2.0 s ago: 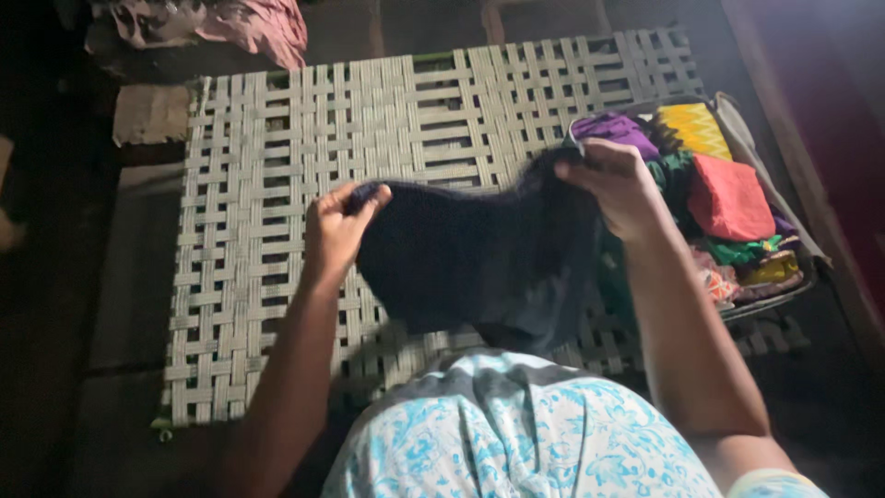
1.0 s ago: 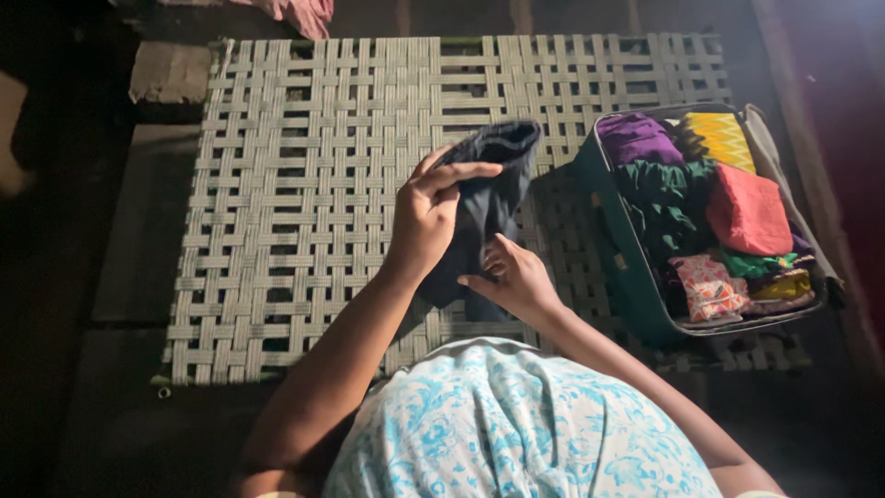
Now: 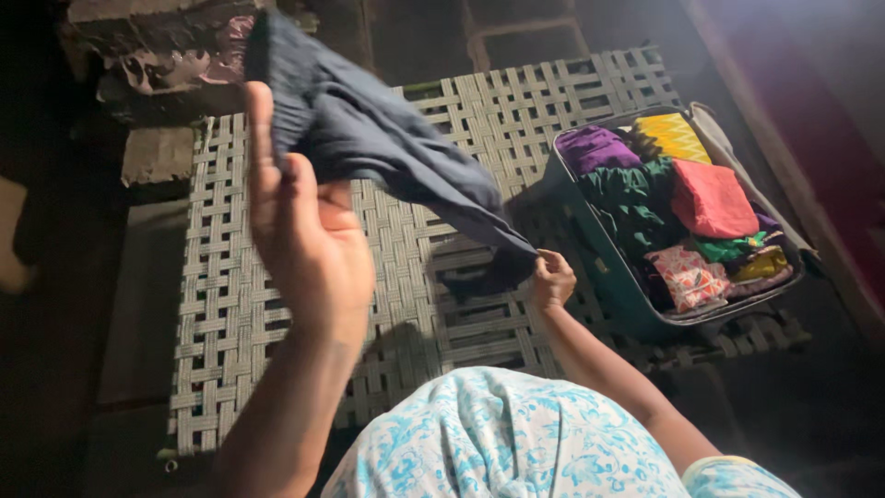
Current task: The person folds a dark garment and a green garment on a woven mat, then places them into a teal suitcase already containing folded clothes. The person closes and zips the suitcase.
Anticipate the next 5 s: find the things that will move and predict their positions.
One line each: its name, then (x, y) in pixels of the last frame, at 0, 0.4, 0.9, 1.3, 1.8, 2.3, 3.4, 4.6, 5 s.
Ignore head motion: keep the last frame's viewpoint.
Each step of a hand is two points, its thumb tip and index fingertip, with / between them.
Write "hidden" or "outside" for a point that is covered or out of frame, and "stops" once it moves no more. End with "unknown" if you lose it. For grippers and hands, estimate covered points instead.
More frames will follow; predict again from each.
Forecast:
dark navy pants: (387, 145) (356, 182) (381, 163) (374, 261) (472, 261) (460, 270) (464, 291) (474, 231) (461, 239)
left hand: (303, 159)/(253, 94) (313, 160)/(283, 105) (304, 184)/(251, 120) (265, 238)/(268, 209) (464, 287)/(461, 263) (435, 253)/(439, 221) (323, 278)/(321, 261) (487, 311)/(452, 269) (423, 273)/(412, 260)
right hand: (540, 258)/(540, 251) (462, 290)/(473, 242) (452, 277)/(458, 264) (520, 263)/(508, 241) (486, 286)/(478, 258) (500, 298)/(505, 297) (595, 254)/(601, 212) (479, 227)/(481, 194) (483, 227)/(490, 190)

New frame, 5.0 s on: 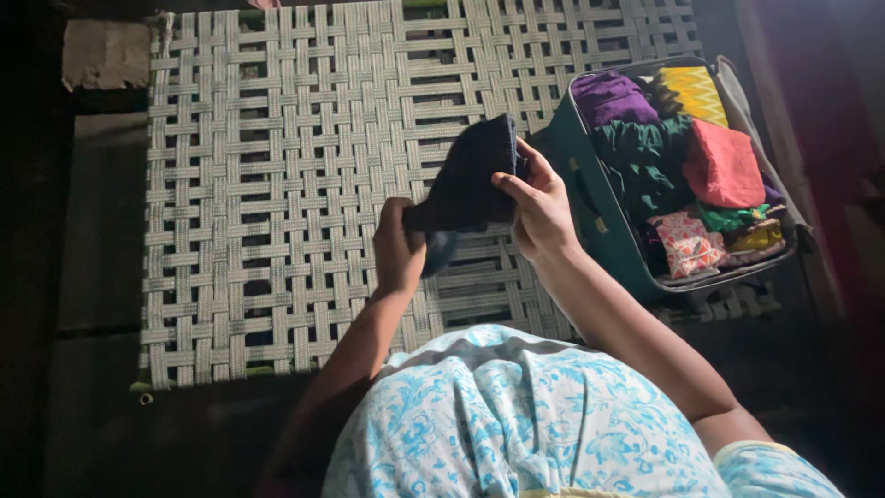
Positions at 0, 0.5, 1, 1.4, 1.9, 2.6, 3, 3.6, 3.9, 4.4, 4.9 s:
dark navy pants: (467, 187) (467, 174) (473, 176) (445, 175) (431, 169) (483, 181) (484, 203) (475, 211) (467, 200) (471, 193) (502, 184)
left hand: (422, 219)/(412, 203) (344, 236)/(345, 227) (465, 264)/(446, 245) (333, 198)/(317, 194) (381, 201)/(362, 189) (352, 251)/(343, 250) (348, 258)/(356, 252) (340, 278)/(348, 270) (331, 273)/(325, 262) (340, 267)/(323, 266) (360, 308)/(361, 300)
right hand: (496, 175)/(507, 136) (524, 160)/(525, 121) (488, 153)/(491, 111) (531, 160)/(534, 119) (493, 165)/(494, 113) (599, 136)/(601, 110) (608, 149)/(602, 141) (594, 159)/(588, 142) (595, 150)/(584, 131) (575, 143)/(562, 112) (545, 153)/(541, 105)

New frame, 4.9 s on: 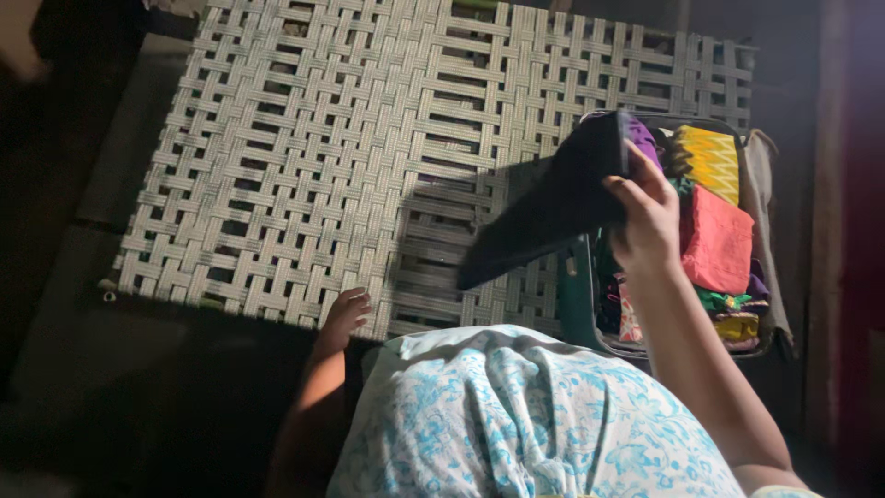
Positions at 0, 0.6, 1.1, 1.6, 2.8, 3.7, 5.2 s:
dark navy pants: (556, 205) (516, 207) (525, 235) (510, 281) (723, 340) (864, 228) (748, 244)
left hand: (370, 294)/(370, 287) (393, 271)/(394, 258) (394, 257)/(388, 246) (495, 260)/(490, 253) (706, 294)/(691, 291) (626, 240)/(625, 232) (672, 302)/(693, 238)
right hand: (606, 186)/(612, 144) (628, 187)/(612, 136) (643, 224)/(638, 181) (506, 292)/(515, 245) (667, 347)/(678, 320) (833, 303)/(840, 298) (694, 319)/(702, 250)

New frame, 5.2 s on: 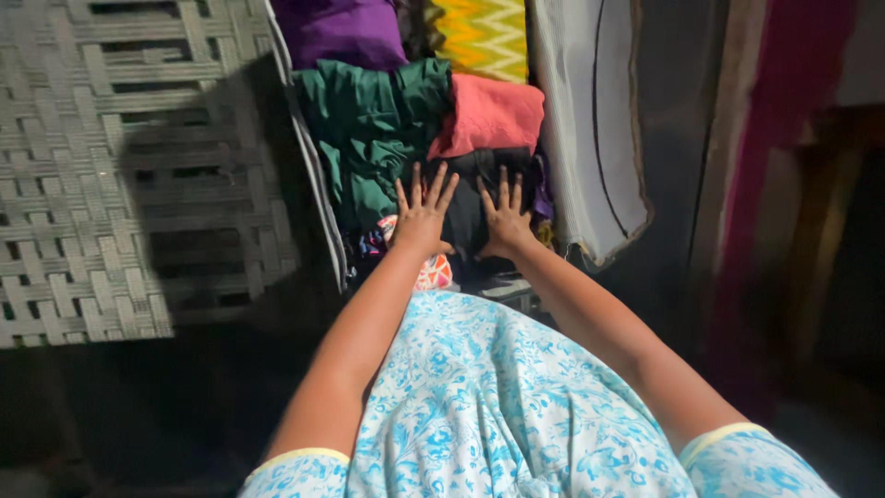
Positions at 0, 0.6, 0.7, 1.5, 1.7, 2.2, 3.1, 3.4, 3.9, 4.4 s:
dark navy pants: (478, 198) (440, 227) stops
green pants: (371, 136) (371, 136) (371, 136) (342, 104) (350, 103) (237, 183) (226, 210) (247, 227) (198, 219) (174, 223)
left hand: (450, 251)/(454, 172) (416, 281)/(404, 238) (415, 280)/(403, 237) (350, 265)/(343, 245) (351, 259)/(346, 239) (315, 218)/(325, 193) (113, 205)/(121, 198) (118, 179)/(130, 175) (296, 206)/(263, 167) (231, 208)/(254, 203)
right hand: (478, 262)/(477, 178) (491, 261)/(452, 225) (489, 265)/(451, 225) (398, 176)/(389, 134) (407, 148)/(408, 125) (330, 164)/(325, 143) (451, 186)/(444, 157) (419, 149)/(409, 148) (263, 163)/(258, 162) (284, 198)/(278, 174)

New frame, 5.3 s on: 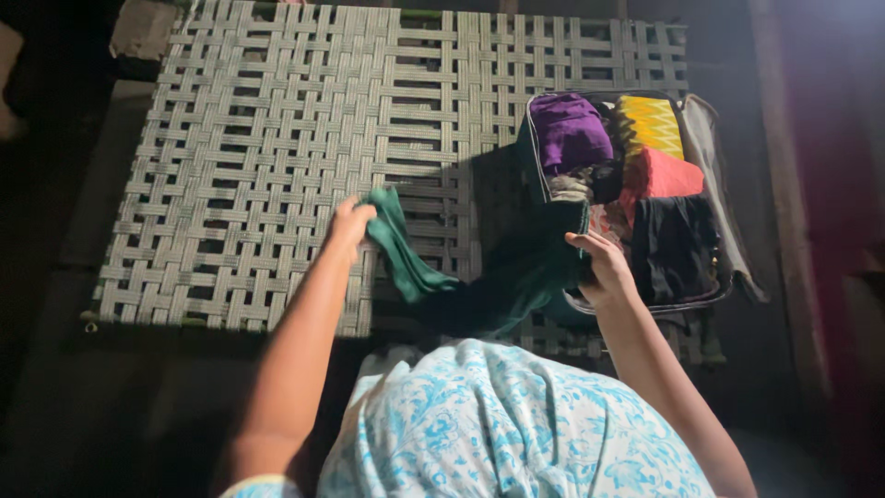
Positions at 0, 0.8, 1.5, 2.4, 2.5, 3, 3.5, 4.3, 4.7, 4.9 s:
green pants: (477, 290) (444, 213) (460, 226) (514, 203) (502, 228) (512, 205) (529, 204) (423, 254) (424, 293) (418, 291)
left hand: (373, 207)/(369, 196) (474, 300)/(460, 272) (392, 274)/(392, 278) (404, 265)/(391, 253) (398, 296)/(381, 282) (437, 220)/(435, 222) (406, 233)/(408, 203) (327, 336)/(314, 313) (353, 328)/(350, 317) (347, 330)/(346, 323)
right hand: (568, 236)/(566, 233) (480, 283)/(481, 279) (513, 296)/(511, 298) (556, 303)/(562, 301) (532, 327)/(533, 324) (577, 246)/(564, 248) (547, 298)/(564, 279) (432, 367)/(429, 356) (410, 380)/(412, 356) (419, 375)/(426, 361)

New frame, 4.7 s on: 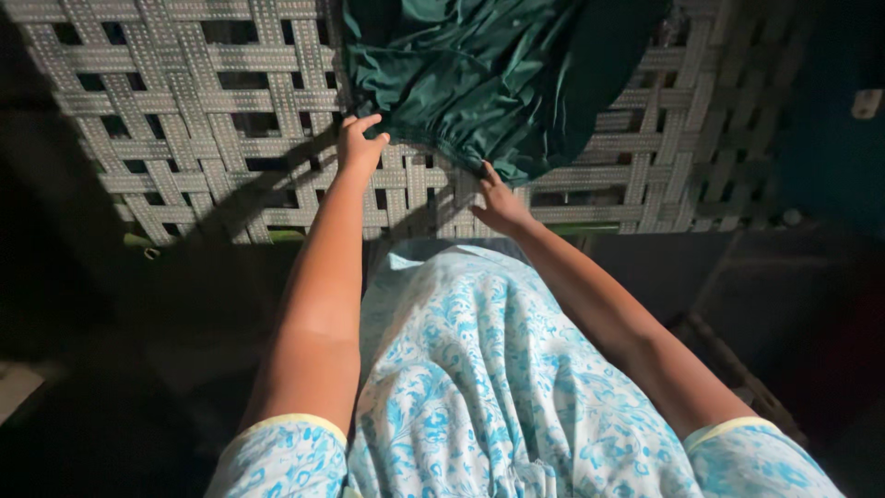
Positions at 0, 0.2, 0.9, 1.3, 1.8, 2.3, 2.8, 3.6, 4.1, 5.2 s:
green pants: (491, 76) (483, 76) (672, 51) (769, 193) (813, 242) (872, 272) (803, 255) (809, 292) (546, 220) (655, 271)
left hand: (388, 137)/(380, 120) (380, 143)/(378, 131) (469, 179)/(476, 148) (523, 128)/(514, 62) (683, 126)/(696, 82) (778, 255)/(808, 212) (630, 243)/(690, 214) (586, 394)/(647, 391) outside unknown
right hand: (472, 206)/(474, 174) (486, 206)/(497, 187) (723, 244)/(752, 217) (721, 377)/(731, 355) (773, 427)/(769, 415) (820, 347)/outside (845, 336)/outside (634, 370)/(689, 319) (568, 206)/(563, 182) (629, 181)/(652, 166)

